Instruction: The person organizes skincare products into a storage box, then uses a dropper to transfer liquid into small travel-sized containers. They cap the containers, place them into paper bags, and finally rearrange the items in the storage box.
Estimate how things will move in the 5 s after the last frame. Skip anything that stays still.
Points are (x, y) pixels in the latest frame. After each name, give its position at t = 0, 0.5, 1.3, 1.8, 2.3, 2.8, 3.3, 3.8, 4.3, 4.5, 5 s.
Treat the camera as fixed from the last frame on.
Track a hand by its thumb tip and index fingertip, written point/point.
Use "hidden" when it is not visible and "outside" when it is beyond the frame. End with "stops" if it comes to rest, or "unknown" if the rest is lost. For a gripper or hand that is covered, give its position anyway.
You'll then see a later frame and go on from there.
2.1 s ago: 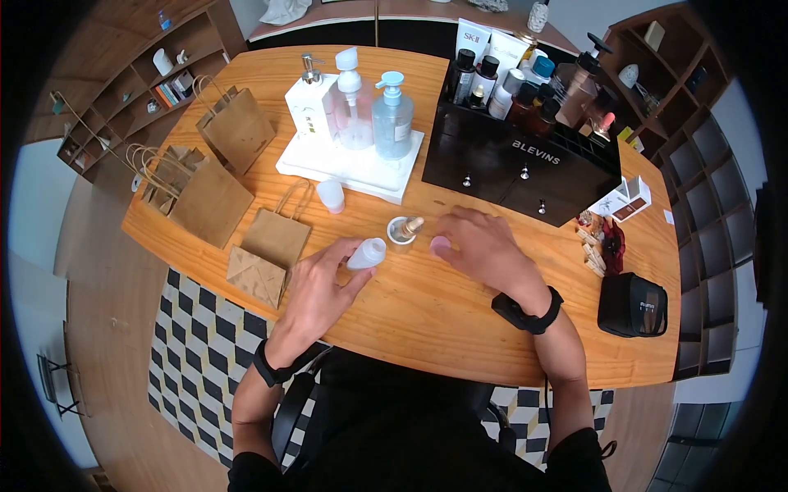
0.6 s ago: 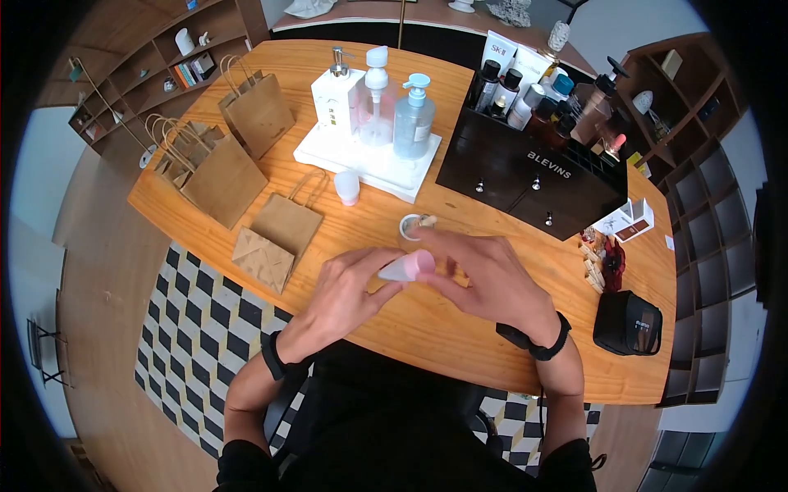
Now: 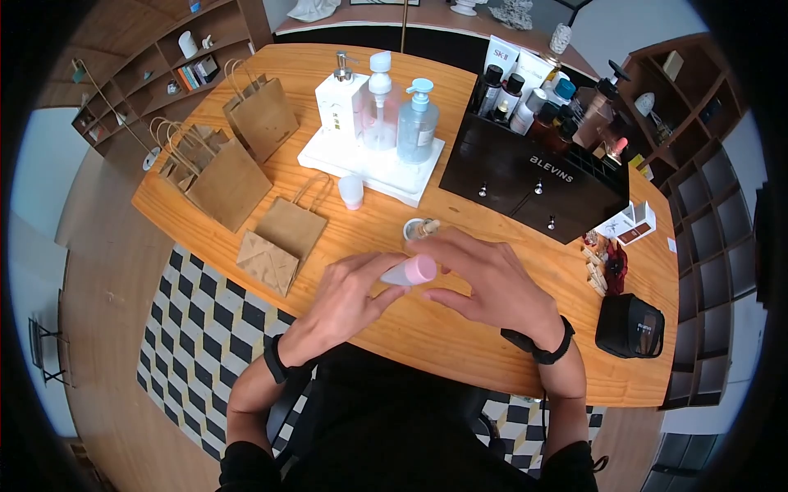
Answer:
translucent travel bottle: (398, 274) (403, 271) (389, 277) (388, 296) (391, 279) (410, 251) (392, 287) (399, 315) hidden hidden hidden
pink bottle cap: (421, 268) (432, 264) (423, 270) (419, 289) (424, 274) (450, 251) (435, 283) (415, 317) hidden hidden hidden
brown paper bag: (281, 245) (281, 245) (281, 245) (286, 240) (259, 265) (254, 287) (310, 291) (348, 319) (374, 342) (366, 328) (366, 339)
left hand: (401, 289)/(404, 259) (403, 287)/(403, 249) (392, 292)/(389, 262) (295, 286)/(243, 231) (237, 304)/(210, 250) (219, 322)/(215, 265) (275, 315)/(274, 265) (312, 326)/(320, 274) (342, 346)/(354, 292) (333, 329)/(343, 282) (332, 337)/(352, 287)
right hand: (425, 288)/(422, 255) (428, 277)/(437, 263) (418, 287)/(414, 259) (417, 305)/(415, 282) (421, 291)/(419, 265) (442, 267)/(444, 236) (428, 301)/(425, 270) (413, 338)/(399, 305) (421, 374)/(418, 363) (402, 370)/(391, 356) (404, 372)/(394, 360)

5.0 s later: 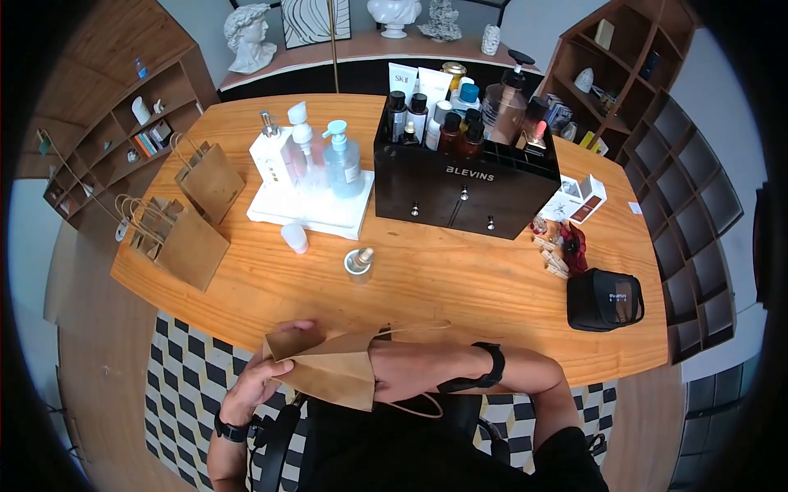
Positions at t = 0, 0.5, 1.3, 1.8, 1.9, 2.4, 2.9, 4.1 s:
brown paper bag: (324, 365) (322, 363) (337, 362) (356, 366) (359, 363) (364, 349) (364, 359) (317, 314)
left hand: (293, 367)/(307, 322) (290, 361)/(300, 318) (307, 364)/(317, 313) (319, 366)/(336, 331) (315, 361)/(331, 327) (303, 343)/(329, 330) (317, 341)/(345, 322) (267, 317)/(302, 298)
right hand: (362, 389)/(352, 380) (371, 390)/(364, 378) (375, 389)/(363, 374) (394, 392)/(371, 367) (391, 390)/(367, 365) (382, 391)/(363, 365) (375, 387)/(359, 361) (342, 335)/(344, 308)

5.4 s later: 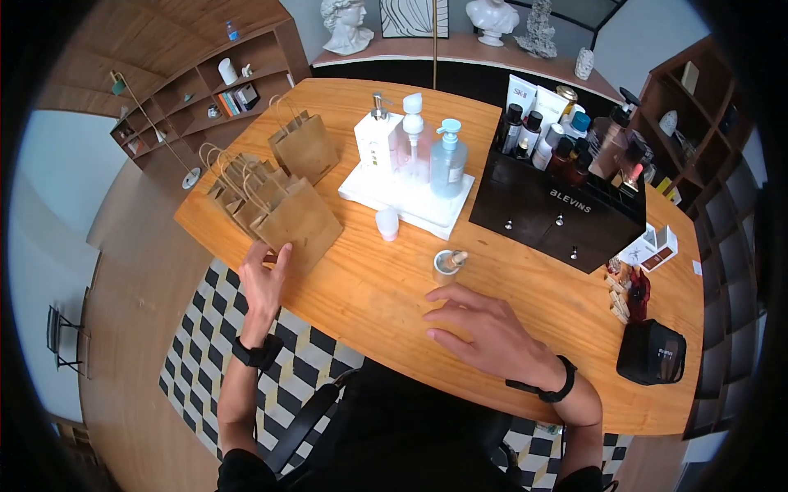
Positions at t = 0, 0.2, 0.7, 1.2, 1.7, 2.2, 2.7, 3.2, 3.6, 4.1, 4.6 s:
translucent travel bottle: (387, 221) (387, 221) (387, 221) (375, 257) (448, 301) (472, 306) (448, 301) (434, 308) (426, 310) (426, 306) (417, 304)
pink bottle cap: (389, 236) (389, 236) (389, 236) (397, 253) (469, 286) (477, 283) (458, 283) (451, 294) (432, 307) (440, 299) (460, 295)
left hand: (287, 246)/(278, 250) (278, 255)/(265, 262) (372, 249)/(372, 212) (375, 266)/(370, 249) (411, 320)/(419, 289) (425, 329)/(443, 303) (454, 320)/(457, 294) (441, 324)/(435, 299) (432, 325)/(425, 303) (430, 321)/(424, 301) (418, 317)/(417, 296)
right hand: (433, 333)/(433, 323) (435, 332)/(437, 322) (447, 362)/(447, 339) (452, 339)/(451, 312) (454, 297)/(459, 266) (466, 295)/(472, 270) (467, 284)/(466, 273) (433, 295)/(450, 286) (435, 323)/(428, 290) (439, 316)/(433, 283) (453, 312)/(448, 285)

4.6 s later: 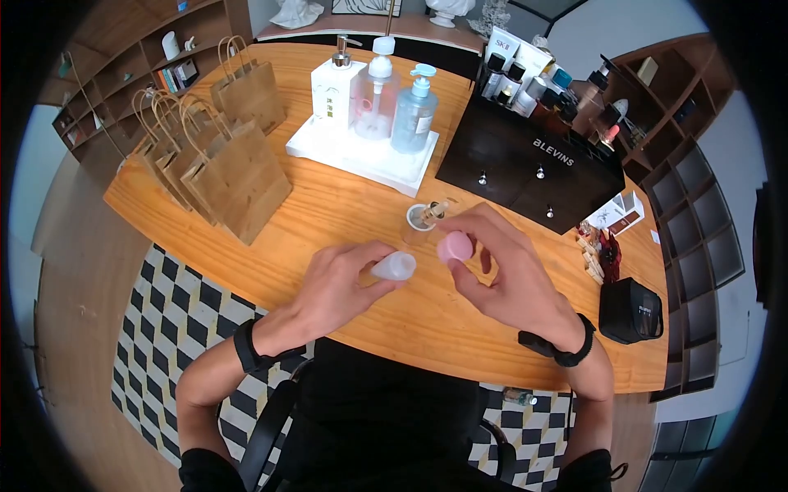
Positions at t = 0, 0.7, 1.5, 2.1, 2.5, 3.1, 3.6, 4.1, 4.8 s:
translucent travel bottle: (393, 267) (368, 252) (371, 233) (377, 225) (379, 224) (384, 222) (388, 221) (389, 222) (402, 221)
pink bottle cap: (456, 247) (455, 264) stops
gold-collared glass dropper: (432, 213) (435, 213) (444, 202) (448, 203) (448, 201) (447, 205) (450, 205) (461, 196) (449, 200)
left hand: (396, 284)/(392, 258) (371, 271)/(363, 242) (371, 253)/(366, 225) (375, 242)/(375, 212) (377, 244)/(378, 215) (384, 242)/(383, 213) (388, 239)/(387, 213) (389, 240)/(389, 213) (399, 241)/(402, 208)
right hand: (450, 267)/(443, 233) (451, 213)/(456, 203) (450, 200)/(453, 199) (457, 200)/(459, 199) (459, 197)/(457, 196) (458, 202)/(458, 200) (462, 202)/(461, 202) (475, 194)/(472, 188) (464, 197)/(457, 193)

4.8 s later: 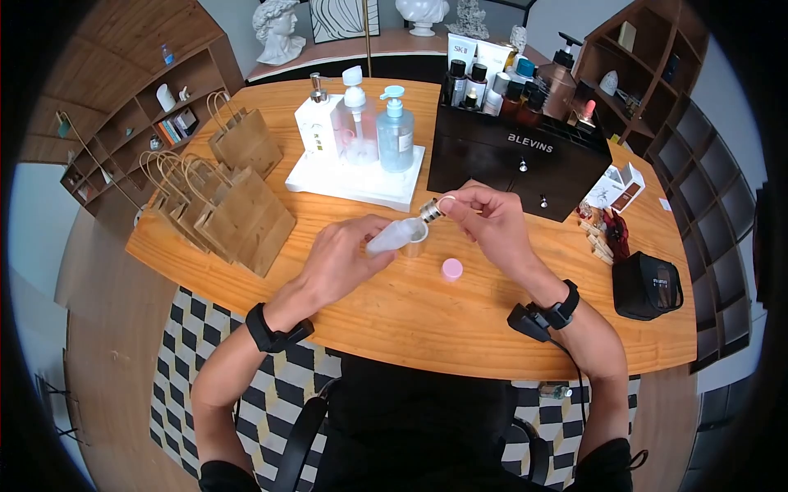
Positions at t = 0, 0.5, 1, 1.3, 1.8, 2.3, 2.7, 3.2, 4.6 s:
gold-collared glass dropper: (431, 210) (418, 217) (435, 195) (443, 197) (436, 206) (433, 211) (432, 213) (431, 212) (447, 198)
right hand: (442, 205)/(436, 202) (428, 212)/(423, 209) (449, 186)/(443, 189) (454, 193)/(450, 190) (443, 205)/(441, 199) (440, 205)/(438, 200) (438, 206)/(437, 204) (436, 206)/(439, 205) (457, 192)/(453, 189)

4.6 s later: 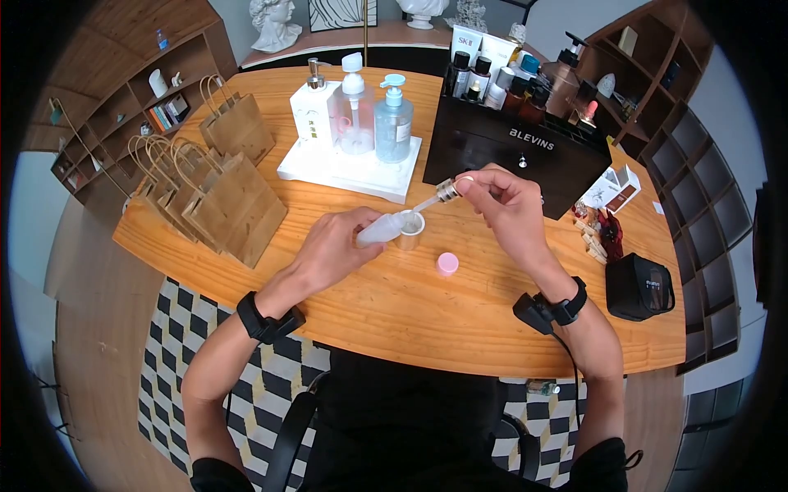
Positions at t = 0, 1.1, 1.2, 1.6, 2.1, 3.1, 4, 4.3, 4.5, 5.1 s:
translucent travel bottle: (380, 230) (382, 226) (381, 226) (379, 227) (377, 228) (381, 252) (401, 279) (398, 279) (399, 280) (402, 284)
pink bottle cap: (447, 263) (447, 263) (447, 263) (447, 263) (447, 263) (450, 264) (433, 272) (429, 272) (430, 275) (434, 280)
gold-collared glass dropper: (447, 191) (441, 189) (445, 188) (430, 209) (427, 209) (420, 214) stops
left hand: (381, 246)/(382, 220) (386, 243)/(385, 217) (385, 242)/(384, 218) (382, 245)/(381, 217) (379, 246)/(378, 219) (382, 272)/(384, 246) (407, 296)/(409, 268) (404, 296)/(406, 269) stops
right hand: (457, 185)/(454, 182) (453, 180)/(448, 179) (457, 180)/(452, 179) (437, 206)/(435, 201) (434, 204)/(435, 199) (450, 274)/(446, 257) (430, 284)/(422, 239) (435, 291)/(424, 240) (435, 293)/(426, 242) (434, 296)/(428, 270)

